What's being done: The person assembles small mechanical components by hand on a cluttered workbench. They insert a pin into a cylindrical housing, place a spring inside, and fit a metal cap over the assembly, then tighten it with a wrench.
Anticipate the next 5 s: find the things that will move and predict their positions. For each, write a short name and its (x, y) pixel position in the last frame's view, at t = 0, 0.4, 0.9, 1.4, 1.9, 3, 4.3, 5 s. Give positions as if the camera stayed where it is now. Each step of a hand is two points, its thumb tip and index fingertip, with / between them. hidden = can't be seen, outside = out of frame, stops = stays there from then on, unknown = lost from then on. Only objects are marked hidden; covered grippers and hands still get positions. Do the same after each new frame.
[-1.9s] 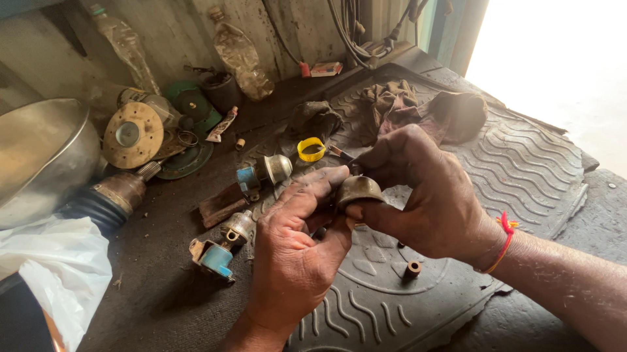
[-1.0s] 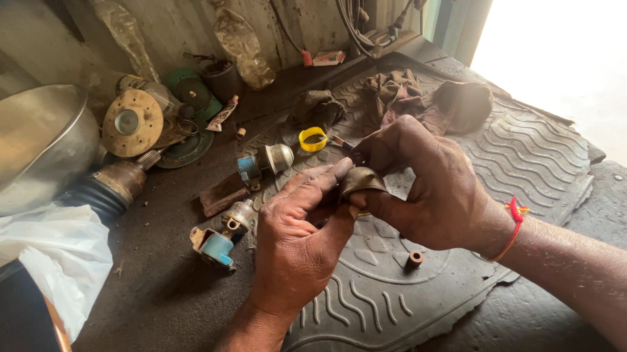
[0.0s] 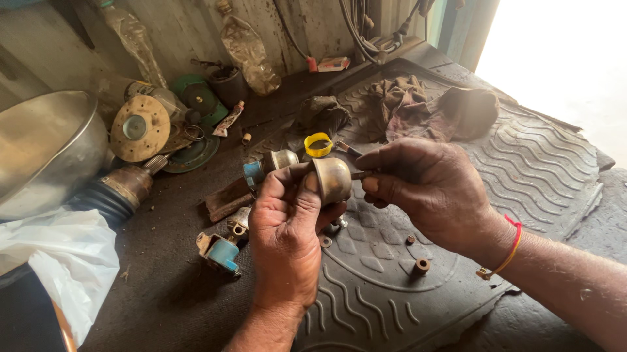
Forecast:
domed metal cap: (332, 180) (338, 177) (341, 175) (335, 173) (326, 182) (328, 175) (326, 172) (335, 167)
left hand: (312, 177)/(321, 172) (313, 175)/(324, 175) (314, 172)/(328, 168) (338, 181)/(347, 170) (337, 177)/(347, 191) (343, 179)/(343, 170) (340, 186)/(324, 167) (347, 184)/(331, 158)
right hand: (368, 185)/(358, 167) (367, 185)/(368, 166) (367, 189)/(372, 170) (364, 186)/(363, 170) (352, 196)/(355, 176) (356, 168)/(360, 215) (356, 179)/(348, 208) (365, 177)/(352, 198)

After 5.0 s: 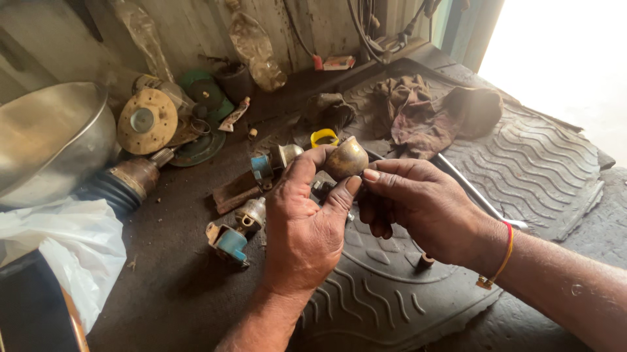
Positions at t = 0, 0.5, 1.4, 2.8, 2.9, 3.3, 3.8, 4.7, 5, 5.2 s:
domed metal cap: (346, 159) (349, 159) (340, 144) (341, 155) (340, 156) (340, 154) (338, 156) (340, 159) (340, 161) (351, 162)
thin metal pin: hidden hidden (380, 174) (369, 176) (368, 177) (368, 176) (366, 174) (366, 176) (364, 174) hidden
left hand: (358, 176)/(342, 150) (356, 179)/(343, 149) (342, 171)/(333, 142) (353, 175)/(343, 153) (352, 175)/(342, 153) (351, 174)/(342, 151) (350, 174)/(340, 152) (351, 172)/(343, 163) (356, 174)/(346, 161) (367, 181)/(356, 160)
right hand: (374, 170)/(360, 192) (374, 171)/(363, 198) (399, 185)/(397, 174) (383, 186)/(398, 192) (382, 190)/(395, 196) (382, 190)/(398, 196) (381, 184)/(396, 190) (379, 196)/(387, 184) (372, 183)/(392, 187) (373, 172)/(379, 200)

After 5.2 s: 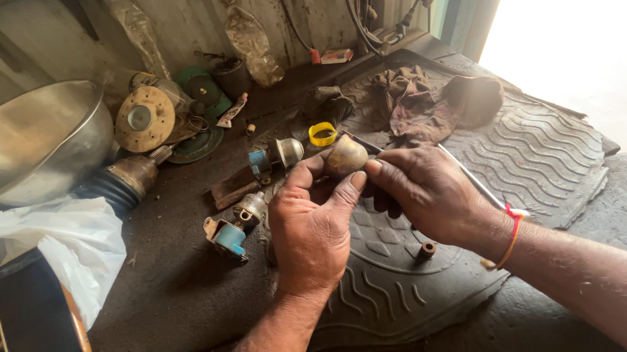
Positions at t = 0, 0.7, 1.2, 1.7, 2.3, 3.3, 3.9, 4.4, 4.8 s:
domed metal cap: (346, 156) (362, 165) (353, 159) (341, 146) (363, 160) (398, 210) (386, 213) (387, 208) (379, 204)
thin metal pin: hidden hidden hidden hidden hidden (399, 211) (392, 209) (387, 208) (379, 205)
left hand: (363, 175)/(351, 154) (368, 184)/(366, 156) (366, 180)/(362, 158) (352, 167)/(343, 141) (369, 191)/(367, 159) (405, 234)/(384, 161) (403, 235)/(375, 156) (392, 233)/(380, 171) (383, 227)/(379, 200)
right hand: (369, 166)/(377, 195) (373, 198)/(357, 121) (372, 190)/(375, 123) (363, 175)/(363, 164) (374, 176)/(362, 186) (404, 205)/(397, 188) (399, 210)/(381, 202) (410, 183)/(396, 175) (405, 202)/(385, 190)

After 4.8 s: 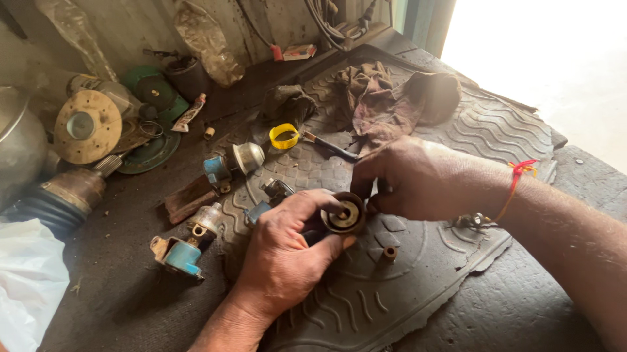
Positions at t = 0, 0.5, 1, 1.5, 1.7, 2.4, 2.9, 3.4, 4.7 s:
domed metal cap: (344, 212) (314, 176) (304, 172) (311, 175) (349, 201) (360, 214) (364, 217) (360, 222) (354, 222)
thin metal pin: (344, 213) hidden hidden hidden hidden (360, 217) (363, 218) (359, 222) (353, 222)
left hand: (349, 237)/(344, 207) (308, 200)/(297, 169) (294, 186)/(291, 169) (319, 196)/(304, 172) (356, 226)/(345, 199) (361, 237)/(355, 210) (369, 239)/(360, 187) (363, 247)/(358, 200) (366, 247)/(354, 204)
right hand: (372, 207)/(351, 195) (360, 194)/(348, 184) (345, 166)/(332, 163) (339, 169)/(339, 175) (395, 114)/(388, 110) (410, 137)/(390, 128) (411, 132)/(424, 132) (430, 115)/(418, 103) (377, 201)/(363, 188)

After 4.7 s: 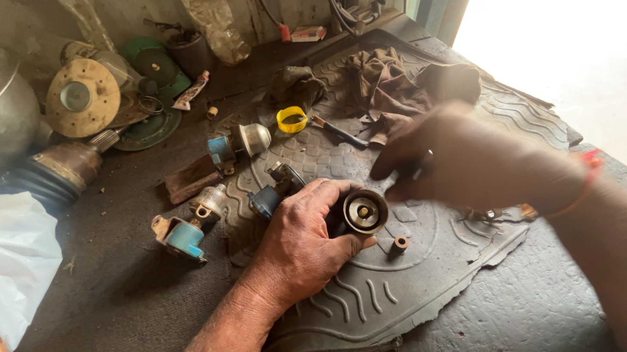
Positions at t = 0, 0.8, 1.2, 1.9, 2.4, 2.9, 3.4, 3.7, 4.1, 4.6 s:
right hand: (387, 191)/(373, 178) (425, 252)/(387, 202) (418, 239)/(393, 210) (404, 238)/(377, 208) (412, 217)/(391, 194) (402, 252)/(395, 231) (395, 218)/(389, 196) (379, 225)/(368, 208) (379, 223)/(367, 209) (369, 224)/(355, 213)

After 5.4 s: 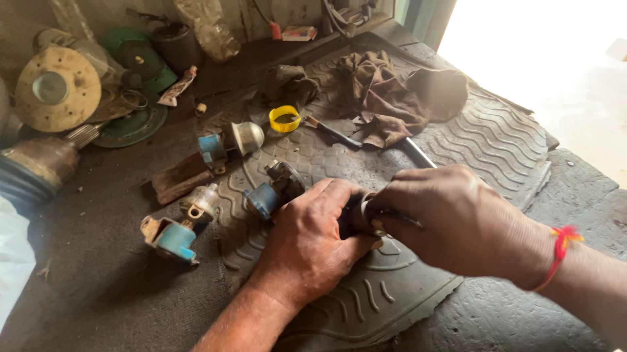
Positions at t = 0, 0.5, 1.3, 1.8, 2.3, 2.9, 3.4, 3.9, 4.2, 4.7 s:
domed metal cap: (365, 213) (371, 214) (369, 216) (373, 215) (370, 213) (373, 215) (361, 194) (368, 190) (383, 166) (375, 168)
thin metal pin: hidden hidden hidden hidden hidden hidden (362, 193) (369, 190) (382, 166) (375, 168)
blue valve body without cap: (272, 191) (272, 191) (272, 191) (272, 191) (272, 191) (272, 191) (272, 191) (272, 191) (272, 191) (284, 184)
left hand: (381, 236)/(363, 201) (380, 240)/(368, 195) (381, 237)/(370, 202) (384, 240)/(369, 200) (382, 239)/(368, 200) (387, 237)/(366, 201) (381, 225)/(361, 185) (389, 218)/(360, 167) (308, 167)/(269, 122) (300, 202)/(284, 160)
right hand: (383, 226)/(373, 216) (381, 223)/(379, 213) (377, 229)/(387, 225) (386, 225)/(382, 215) (380, 225)/(381, 215) (388, 224)/(380, 216) (412, 167)/(392, 155) (402, 178)/(368, 176) (419, 161)/(380, 154) (408, 166)/(374, 150)

